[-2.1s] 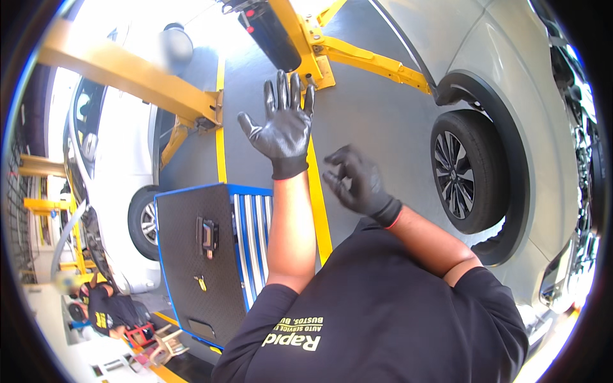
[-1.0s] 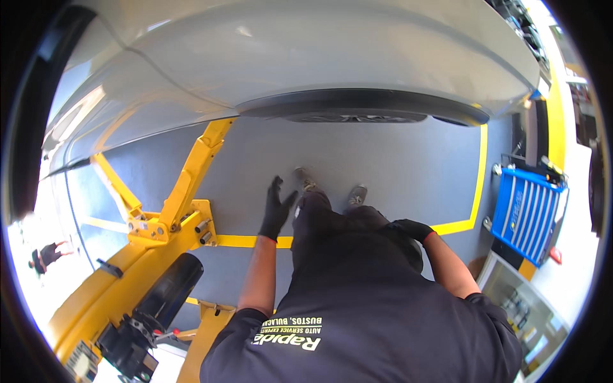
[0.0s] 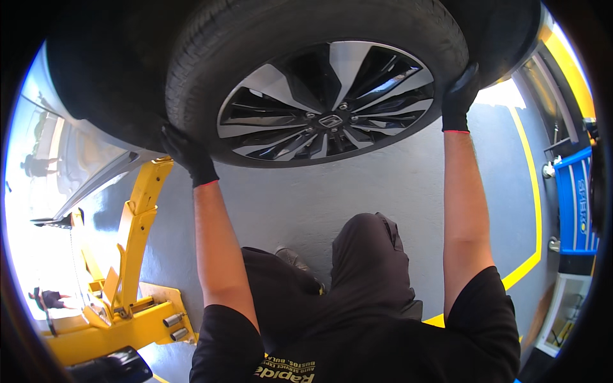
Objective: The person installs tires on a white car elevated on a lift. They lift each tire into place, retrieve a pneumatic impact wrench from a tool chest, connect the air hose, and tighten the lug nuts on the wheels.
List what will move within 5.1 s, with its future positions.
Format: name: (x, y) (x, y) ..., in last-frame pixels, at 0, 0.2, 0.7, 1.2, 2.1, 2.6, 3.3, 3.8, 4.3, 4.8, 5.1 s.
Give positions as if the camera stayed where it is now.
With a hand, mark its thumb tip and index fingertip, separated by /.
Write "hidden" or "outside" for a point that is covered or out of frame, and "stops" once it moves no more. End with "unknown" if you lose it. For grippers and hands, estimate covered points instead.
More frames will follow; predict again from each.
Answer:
car wheel with black and silver rim: (326, 107) (330, 102) (328, 101) (333, 102) (333, 101) (334, 104) (336, 108) (336, 112) (342, 112) (340, 108) (340, 102)
left hand: (179, 131)/(163, 124) (185, 126)/(168, 118) (181, 127)/(175, 125) (176, 115)/(183, 115) (177, 107)/(174, 104) (165, 102)/(167, 97) (166, 89)/(152, 77) outside (317, 3)/outside (170, 128)/(175, 115) (211, 58)/(180, 54)
right hand: (458, 68)/(470, 57) (463, 77)/(477, 64) (458, 78)/(470, 66) (464, 85)/(476, 73) (471, 81)/(478, 72) (469, 79)/(478, 70) (463, 110)/(456, 104) (393, 137)/(382, 123) (440, 137)/(443, 133) (438, 59)/(467, 26) (455, 83)/(480, 71)

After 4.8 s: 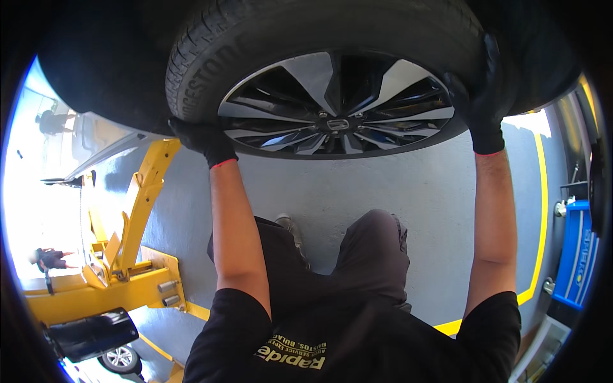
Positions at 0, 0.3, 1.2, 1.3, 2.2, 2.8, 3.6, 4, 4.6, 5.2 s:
left hand: (169, 118)/(175, 104) (201, 58)/(171, 53) unknown
right hand: (447, 68)/(485, 35) (468, 95)/(498, 86) unknown

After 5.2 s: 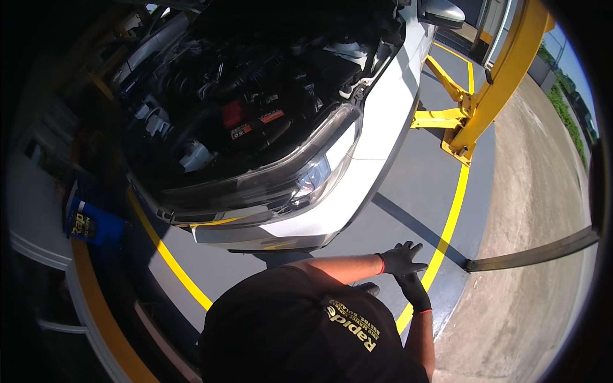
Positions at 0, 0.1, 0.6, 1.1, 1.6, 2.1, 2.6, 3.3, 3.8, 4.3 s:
left hand: (425, 270)/(420, 245) (441, 237)/(435, 209) (461, 126)/(449, 78) (380, 76)/(343, 57) (367, 86)/(336, 74) (370, 85)/(354, 62) (360, 224)/(352, 225) (347, 205)/(341, 210) (344, 208)/(340, 211) (342, 211)/(339, 211)
right hand: (398, 275)/(404, 258) (433, 254)/(435, 238) (452, 118)/(407, 96) (394, 54)/(377, 38) (394, 53)/(384, 47) (410, 40)/(401, 36) (411, 133)/(407, 127) (394, 123)/(394, 118) stops

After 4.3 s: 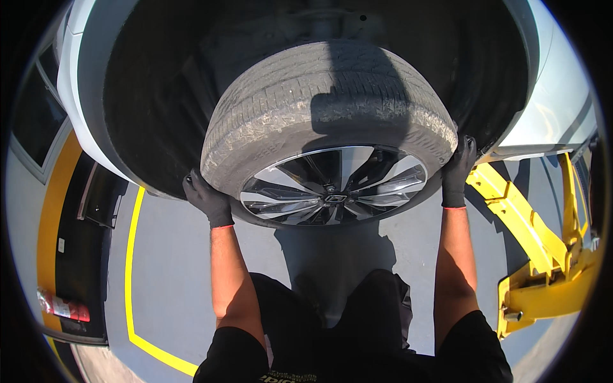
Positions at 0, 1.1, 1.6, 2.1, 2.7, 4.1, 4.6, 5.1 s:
car wheel with black and silver rim: (332, 168) (339, 162) (342, 155) (349, 156) (356, 161) (354, 171) (328, 174) (331, 173)
left hand: (193, 172)/(201, 173) (258, 114)/(235, 98) (304, 86)/(278, 88) (350, 6)/outside outside (181, 94)/(184, 94) (196, 174)/(195, 165) (210, 175)/(202, 171)
right hand: (453, 145)/(458, 130) (411, 109)/(425, 88) (390, 99)/(415, 84) (391, 91)/(416, 81) (390, 96)/(418, 76) (405, 88)/(427, 82) (450, 138)/(454, 125) (453, 138)/(461, 127)

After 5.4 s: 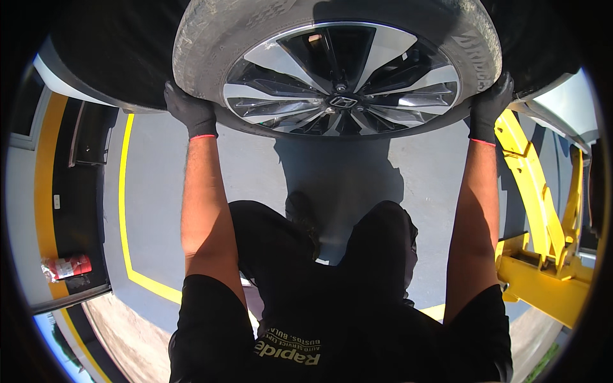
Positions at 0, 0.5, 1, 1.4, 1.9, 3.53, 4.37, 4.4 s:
car wheel with black and silver rim: (341, 83) (337, 81) (331, 78) (336, 71) (336, 91) hidden hidden hidden
left hand: (181, 78)/(185, 75) (174, 81)/(165, 78) outside outside (127, 261)/(115, 252) (92, 17)/(96, 15) outside outside
right hand: (489, 76)/(501, 67) (501, 80)/(493, 69) (409, 127)/(396, 114) (487, 92)/(498, 76) (446, 149)/(457, 131) (84, 19)/(87, 21) outside outside

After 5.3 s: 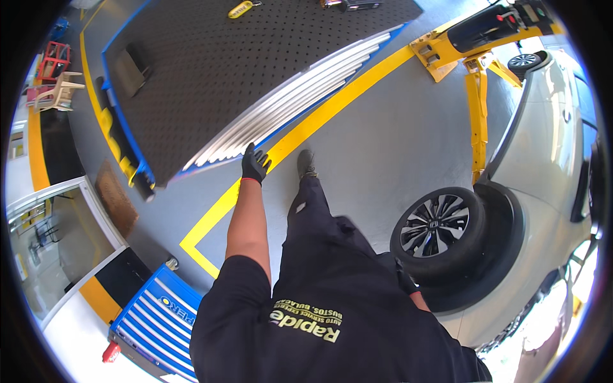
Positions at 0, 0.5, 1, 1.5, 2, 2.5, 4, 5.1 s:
blue tool chest drawer: (297, 118) (311, 135) (320, 153) (315, 145) (315, 145) (315, 145) (315, 145) (307, 132)
gray pneumatic impact wrench: hidden hidden (267, 161) (267, 166) (267, 172) (291, 202) (179, 62) (145, 92)
left hand: (251, 143)/(256, 146) (265, 168)/(269, 167) (298, 204)/(307, 209) (295, 152)/(292, 150) (273, 169)/(275, 175) (319, 227)/(293, 216) (197, 82)/(172, 85) (170, 99)/(149, 106)
right hand: (404, 255)/(393, 258) (421, 202)/(416, 198) (401, 157)/(398, 138) (296, 54)/(276, 31) (283, 56)/(266, 34) (290, 63)/(276, 38) (356, 153)/(352, 145) (346, 119)/(335, 126)

